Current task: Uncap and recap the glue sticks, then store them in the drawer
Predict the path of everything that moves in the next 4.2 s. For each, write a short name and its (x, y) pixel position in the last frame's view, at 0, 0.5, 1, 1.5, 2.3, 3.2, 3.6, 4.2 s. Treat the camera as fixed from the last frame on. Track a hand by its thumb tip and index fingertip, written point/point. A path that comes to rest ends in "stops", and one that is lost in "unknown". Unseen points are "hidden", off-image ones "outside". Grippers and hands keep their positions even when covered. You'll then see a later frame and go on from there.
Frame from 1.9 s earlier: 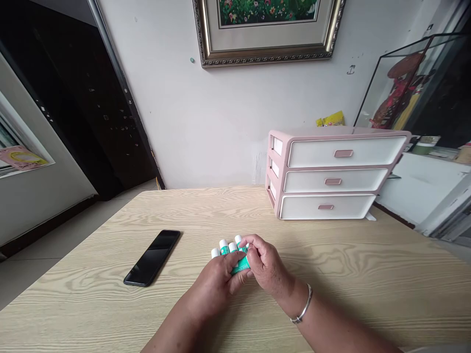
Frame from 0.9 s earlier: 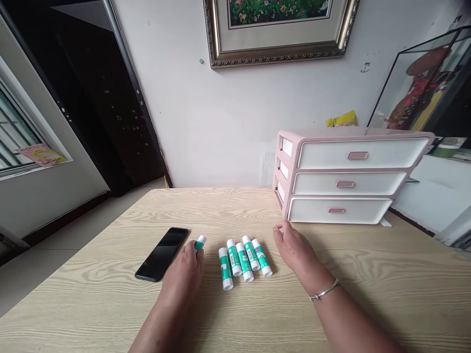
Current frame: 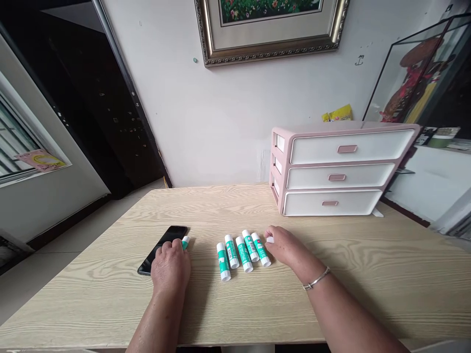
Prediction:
green and white glue stick: (223, 262) (224, 261) (210, 251) (246, 256) (223, 261) (194, 249) (194, 252) (195, 257)
white glue stick cap: (220, 247) (221, 247) (214, 241) (237, 236) (281, 226) hidden hidden hidden
left hand: (183, 248)/(181, 246) (226, 256)/(218, 259) (214, 252)/(211, 257) (250, 264)/(248, 252) (229, 262)/(226, 269) (194, 249)/(186, 251) (217, 249)/(212, 247) (225, 252)/(225, 245)
right hand: (270, 243)/(265, 239) (270, 248)/(264, 243) (267, 237)/(264, 235) (249, 240)/(248, 248) (281, 219)/(275, 221) (275, 219)/(269, 223) (274, 220)/(270, 226) (276, 233)/(274, 227)

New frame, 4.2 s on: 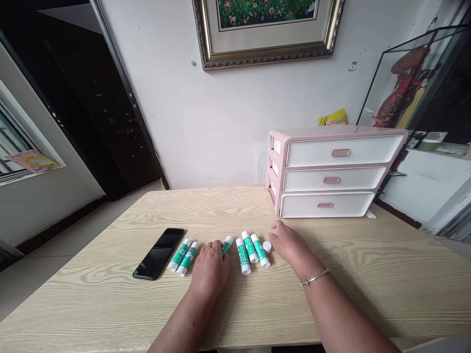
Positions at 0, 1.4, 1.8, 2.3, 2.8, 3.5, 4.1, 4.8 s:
green and white glue stick: (188, 259) (188, 259) (188, 259) (204, 254) (192, 247) (187, 253) stops
green and white glue stick: (224, 249) (236, 262) (236, 280) (216, 260) (198, 252) (197, 261) stops
white glue stick cap: (229, 240) hidden hidden hidden hidden (281, 248) (287, 264) (287, 264)
left hand: (222, 254)/(222, 247) (253, 268)/(256, 274) (246, 274)/(250, 287) (217, 262)/(216, 259) (196, 255)/(190, 247) (232, 257)/(228, 253) (245, 257)/(237, 252) (240, 257)/(240, 250)
right hand: (273, 235)/(271, 229) (251, 247)/(242, 253) (251, 251)/(245, 258) (270, 225)/(263, 226) (277, 218)/(272, 221) (280, 231)/(275, 226) (274, 222)/(269, 220) (251, 232)/(248, 237)

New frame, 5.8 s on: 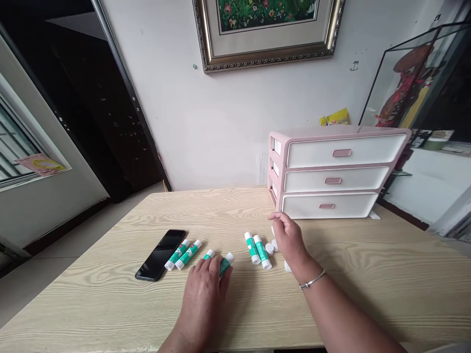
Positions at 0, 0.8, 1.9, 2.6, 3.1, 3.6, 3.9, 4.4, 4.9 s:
green and white glue stick: (207, 258) (195, 248) (188, 259) stops
green and white glue stick: (224, 266) hidden (185, 264) (172, 283) stops
green and white glue stick: (262, 253) (262, 253) (262, 253) (262, 253) (261, 249) (256, 253) (227, 289) (237, 349) outside
white glue stick cap: (287, 266) (287, 266) (289, 260) (286, 250) (285, 255) stops
white glue stick cap: (274, 230) (288, 238) (283, 243) stops
white glue stick cap: (257, 239) (257, 239) (257, 239) (257, 239) (256, 238) (247, 238) (216, 270) (262, 277) (311, 285)
left hand: (226, 267)/(224, 261) (212, 260)/(208, 252) (214, 262)/(217, 266) (214, 263)/(217, 267) (215, 265)/(218, 270) (222, 272)/(226, 271) (225, 283)/(237, 275) (250, 348)/(250, 333) outside
right hand: (277, 218)/(271, 218) (286, 234)/(287, 231) (292, 264)/(283, 256) (285, 252)/(284, 245) (263, 261)/(270, 260) (261, 265)/(263, 274) (236, 308)/(234, 317) (235, 315)/(234, 317) (309, 265)/(301, 255)

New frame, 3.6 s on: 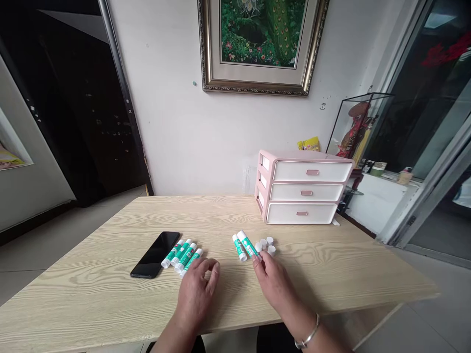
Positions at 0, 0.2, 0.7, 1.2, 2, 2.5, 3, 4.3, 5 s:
green and white glue stick: (240, 248) (240, 248) (240, 248) (240, 248) (240, 248) (239, 246) (227, 272) (214, 330) (219, 265)
green and white glue stick: (249, 247) (229, 273) (238, 315) (214, 329) (207, 260) (203, 256) (200, 261) stops
white glue stick cap: (241, 235) (219, 259) (256, 264) (291, 268) (277, 243) stops
white glue stick cap: (235, 238) (235, 238) (235, 238) (235, 238) (235, 238) (235, 238) (220, 255) (297, 257) (278, 249)
left hand: (219, 265)/(222, 266) (227, 268)/(234, 265) (246, 319)/(245, 311) (226, 328)/(226, 337) (201, 270)/(206, 255) (207, 266)/(208, 255) (231, 264)/(235, 270) (220, 321)/(224, 333) (213, 273)/(218, 259)
right hand: (253, 257)/(254, 266) (235, 288)/(232, 298) (236, 291)/(233, 296) (290, 254)/(284, 248) (283, 244)/(275, 234) (239, 252)/(239, 243) (232, 273)/(226, 262) (295, 249)/(288, 246) (279, 254)/(274, 240)

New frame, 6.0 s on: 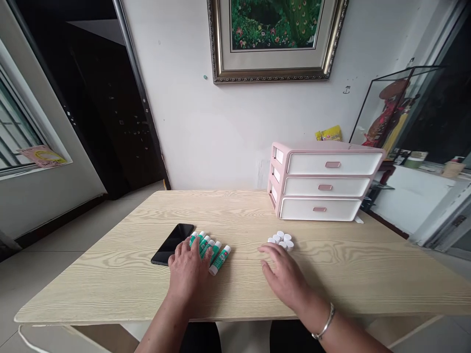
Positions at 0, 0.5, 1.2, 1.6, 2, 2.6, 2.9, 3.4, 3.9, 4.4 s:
green and white glue stick: (191, 240) (194, 237) (214, 238) (221, 238) (222, 235) (221, 230) stops
green and white glue stick: (199, 241) (200, 238) (218, 242) (221, 247) stops
green and white glue stick: (203, 245) (205, 244) (212, 250) (216, 253) (220, 257) stops
green and white glue stick: (208, 250) (211, 248) (221, 259) (224, 265) stops
green and white glue stick: (219, 260) (219, 260) (240, 247) (242, 245) (243, 243) (246, 241) stops
green and white glue stick: (213, 253) (215, 253) (235, 254) (239, 252) stops
left hand: (209, 248)/(199, 238) (209, 245)/(204, 237) (216, 250)/(223, 243) (218, 252)/(227, 240) (219, 249)/(223, 236) (212, 238)/(214, 238) (213, 239)/(216, 242) (214, 241)/(215, 243) stops
right hand: (264, 261)/(255, 252) (220, 279)/(215, 257) (248, 261)/(231, 258) (250, 254)/(234, 250) (248, 249)/(238, 243) (254, 243)/(248, 239) (252, 248)/(245, 238) (259, 249)/(249, 241) (259, 246)/(251, 239) (259, 244)/(252, 239)

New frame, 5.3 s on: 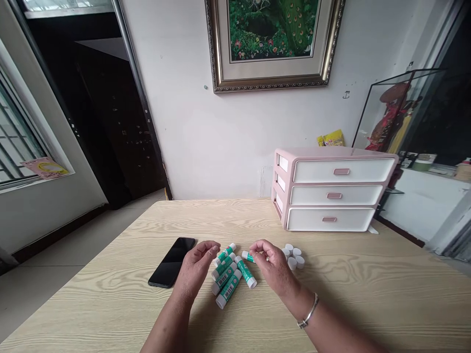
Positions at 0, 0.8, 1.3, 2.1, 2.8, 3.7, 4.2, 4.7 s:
left hand: (218, 246)/(221, 248) (211, 211)/(217, 243) (201, 207)/(212, 243) (195, 217)/(208, 251) (200, 226)/(211, 266) (201, 228)/(210, 269) (202, 228)/(210, 268) (205, 223)/(212, 262)
right hand: (253, 250)/(249, 251) (259, 206)/(258, 233) (270, 198)/(265, 231) (276, 214)/(265, 246) (267, 220)/(263, 258) (264, 223)/(263, 264) (261, 223)/(262, 263) (258, 218)/(260, 253)

